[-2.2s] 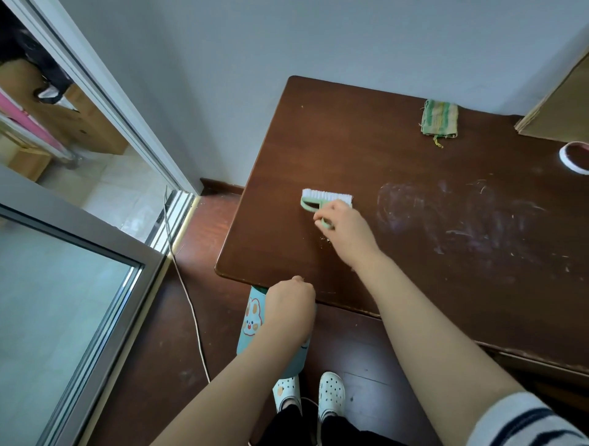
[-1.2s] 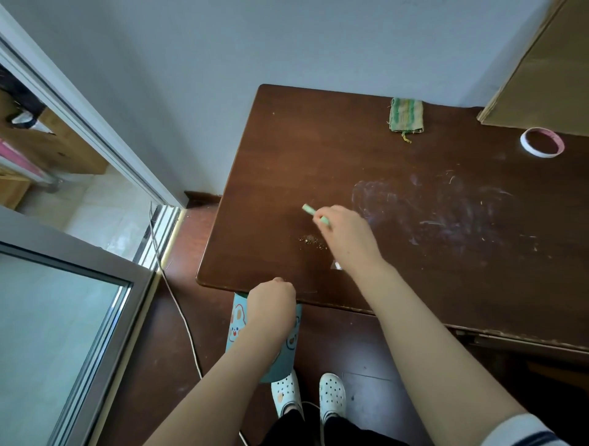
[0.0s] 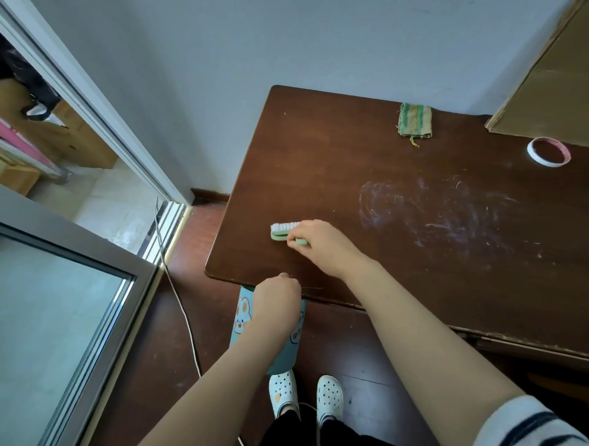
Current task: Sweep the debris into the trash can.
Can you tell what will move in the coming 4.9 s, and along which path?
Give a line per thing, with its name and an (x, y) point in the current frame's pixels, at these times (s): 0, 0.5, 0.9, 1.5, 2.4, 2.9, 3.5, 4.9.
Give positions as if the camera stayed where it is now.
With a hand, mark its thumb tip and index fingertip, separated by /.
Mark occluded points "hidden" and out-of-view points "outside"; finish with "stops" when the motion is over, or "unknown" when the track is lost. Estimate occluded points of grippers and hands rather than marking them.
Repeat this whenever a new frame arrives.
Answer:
small green hand brush: (287, 234) (343, 222) (300, 239) (312, 230) (308, 237) (280, 279) (282, 272) (338, 187)
left hand: (282, 307)/(282, 287) (280, 311)/(285, 295) (284, 309)/(285, 293) (280, 312)/(284, 293) (278, 311)/(284, 310) (284, 311)/(286, 302) (279, 315)/(283, 310) (281, 302)/(286, 294)
right hand: (291, 241)/(287, 243) (349, 222)/(342, 226) (297, 231)/(299, 235) (314, 233)/(313, 235) (319, 242)/(310, 245) (274, 264)/(272, 271) (283, 251)/(279, 261) (341, 188)/(337, 187)

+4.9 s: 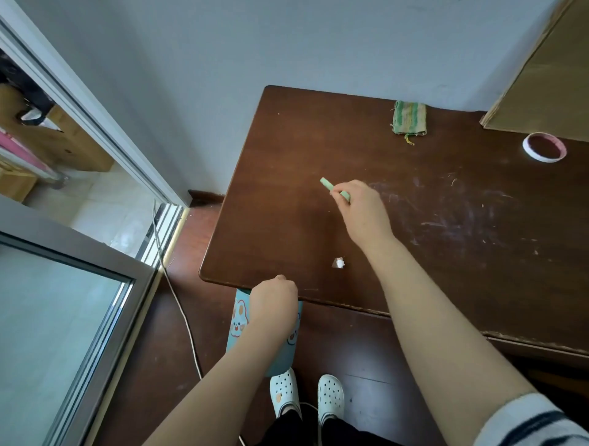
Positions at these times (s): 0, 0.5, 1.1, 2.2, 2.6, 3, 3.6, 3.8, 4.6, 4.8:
small green hand brush: (333, 188) (284, 224) (274, 289) (288, 237) (370, 175) (377, 111) (349, 74) (344, 56) (336, 54) (334, 51)
blue cartoon trash can: (247, 327) (245, 329) (246, 332) (290, 305) (320, 239) (317, 173) (307, 112) (309, 98) (307, 81) (307, 81)
left hand: (277, 305)/(282, 297) (278, 304)/(281, 296) (278, 314)/(280, 309) (270, 290)/(275, 289) (326, 243)/(322, 242) (320, 167)/(316, 169) (302, 111)/(301, 113) (302, 95)/(303, 95) (313, 95)/(311, 77) (313, 96)/(312, 88)
right hand: (335, 190)/(332, 188) (283, 223)/(287, 227) (267, 272)/(268, 282) (306, 197)/(292, 223) (414, 137)/(395, 157) (429, 80)/(409, 89) (382, 66)/(373, 62) (371, 62)/(366, 57) (343, 75)/(344, 73) (340, 76)/(344, 73)

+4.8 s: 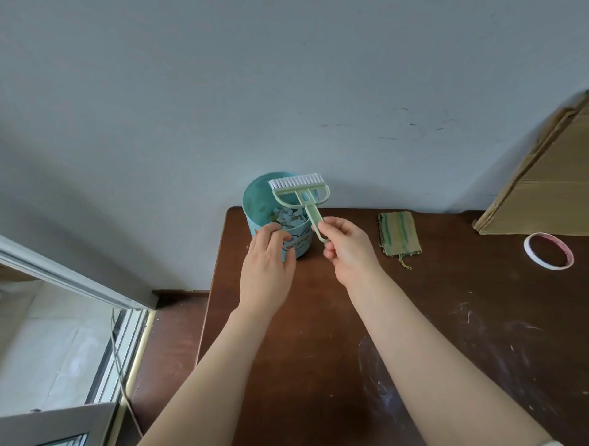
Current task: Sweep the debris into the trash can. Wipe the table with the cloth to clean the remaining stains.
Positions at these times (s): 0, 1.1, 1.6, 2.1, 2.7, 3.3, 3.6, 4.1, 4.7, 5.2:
small green hand brush: (305, 195) (306, 183) stops
small white scrap: outside outside outside outside outside (374, 420) (330, 317) hidden hidden hidden
left hand: (287, 251)/(285, 240) (287, 244)/(286, 237) (294, 253)/(296, 245) (334, 376)/(333, 368) outside outside/(346, 441) (322, 355)/(327, 348) (261, 240)/(261, 231) (307, 282)/(311, 280) (379, 296)/(376, 286)
right hand: (317, 224)/(321, 222) (306, 210)/(313, 208) (322, 216)/(328, 222) (344, 366)/(341, 367) outside (373, 414)/(378, 433) (331, 315)/(335, 319) (275, 194)/(272, 194) (362, 267)/(372, 297) (390, 252)/(394, 242)

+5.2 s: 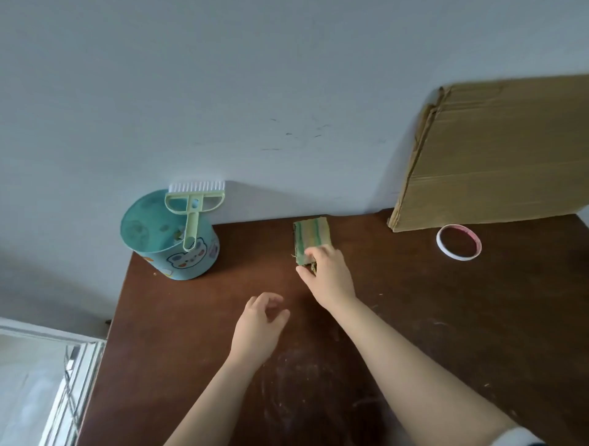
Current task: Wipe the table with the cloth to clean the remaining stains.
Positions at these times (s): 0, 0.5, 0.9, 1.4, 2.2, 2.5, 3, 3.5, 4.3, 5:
green striped cloth: (312, 238) (318, 234) (336, 283) (383, 323) (509, 260) (511, 262) (502, 258) (485, 223) (440, 239) (430, 242)
white and pink tape ring: (458, 243) (458, 243) (458, 243) (458, 243) (458, 243) (460, 253) (463, 313) (466, 318) stops
flattened cardboard sheet: (502, 153) (502, 153) (502, 153) (502, 153) (502, 153) (502, 153) (502, 153) (502, 153) (488, 132) (471, 116)
left hand: (286, 309)/(284, 298) (314, 307)/(307, 294) (322, 309)/(313, 301) (375, 325)/(377, 306) (474, 266)/(467, 241) (470, 266)/(466, 263) (480, 331)/(474, 327) (429, 217)/(402, 213) (419, 186)/(414, 182) (408, 181)/(404, 175)
right hand: (298, 262)/(306, 250) (313, 249)/(314, 234) (346, 287)/(342, 282) (383, 317)/(376, 300) (505, 255)/(510, 234) (510, 256)/(514, 236) (504, 252)/(506, 236) (487, 231)/(484, 214) (434, 253)/(422, 231) (429, 263)/(409, 241)

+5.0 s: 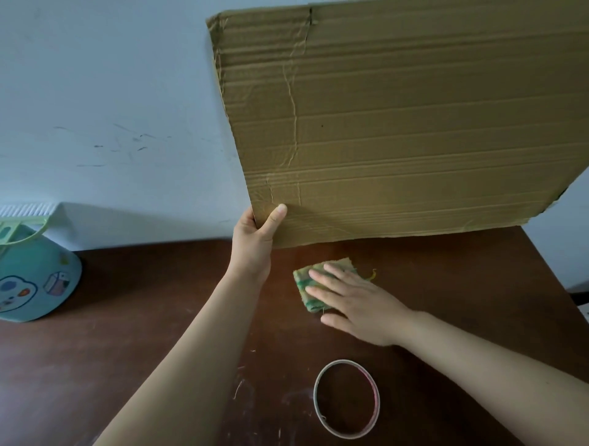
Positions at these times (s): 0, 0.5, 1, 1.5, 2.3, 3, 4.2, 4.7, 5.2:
green striped cloth: (325, 284) (315, 303) (360, 291) (373, 288) (442, 253) (433, 253) (508, 252) (468, 280) (413, 305)
flattened cardboard sheet: (396, 120) (397, 121) (401, 135) (398, 140) (415, 147) (433, 142) (484, 139) (477, 143) (450, 143)
left hand: (284, 206)/(283, 198) (283, 208)/(282, 201) (281, 214)/(284, 209) (284, 221)/(287, 216) (290, 229)/(298, 223) (312, 229)/(317, 222) (358, 220)/(361, 215) (356, 217)/(359, 211) (323, 223)/(325, 218)
right hand: (317, 314)/(305, 279) (303, 340)/(291, 299) (353, 329)/(335, 284) (360, 328)/(345, 283) (422, 267)/(419, 241) (408, 266)/(408, 241) (481, 259)/(483, 237) (446, 302)/(436, 266) (394, 332)/(383, 290)

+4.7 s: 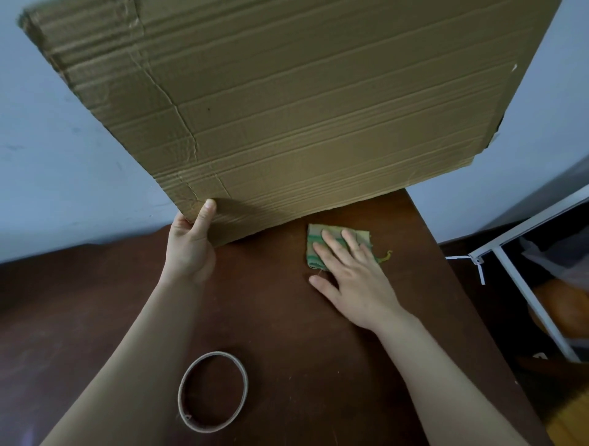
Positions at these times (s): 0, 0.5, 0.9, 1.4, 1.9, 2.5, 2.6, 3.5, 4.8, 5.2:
green striped cloth: (337, 247) (280, 283) (198, 299) (175, 311) (219, 291) (249, 325) (271, 348) (339, 260) (434, 296) (419, 276)
white and pink tape ring: (213, 392) (213, 392) (213, 392) (213, 392) (213, 392) (215, 389) (212, 405) (264, 279) (270, 280) (270, 280)
flattened cardboard sheet: (308, 101) (278, 104) (267, 112) (257, 125) (255, 126) (257, 134) stops
left hand: (212, 200)/(215, 192) (173, 212)/(179, 205) (161, 218)/(168, 211) (155, 225)/(160, 220) (146, 232)/(136, 221) (203, 366)/(204, 349) (201, 367)/(206, 363) (242, 280)/(234, 277) (370, 346)/(371, 336) (377, 361)/(373, 339)
right hand: (310, 275)/(313, 237) (255, 316)/(256, 272) (162, 343)/(171, 294) (139, 359)/(147, 309) (185, 329)/(196, 282) (218, 367)/(228, 310) (245, 393)/(249, 331) (307, 283)/(314, 248) (409, 325)/(403, 281) (391, 299)/(394, 263)

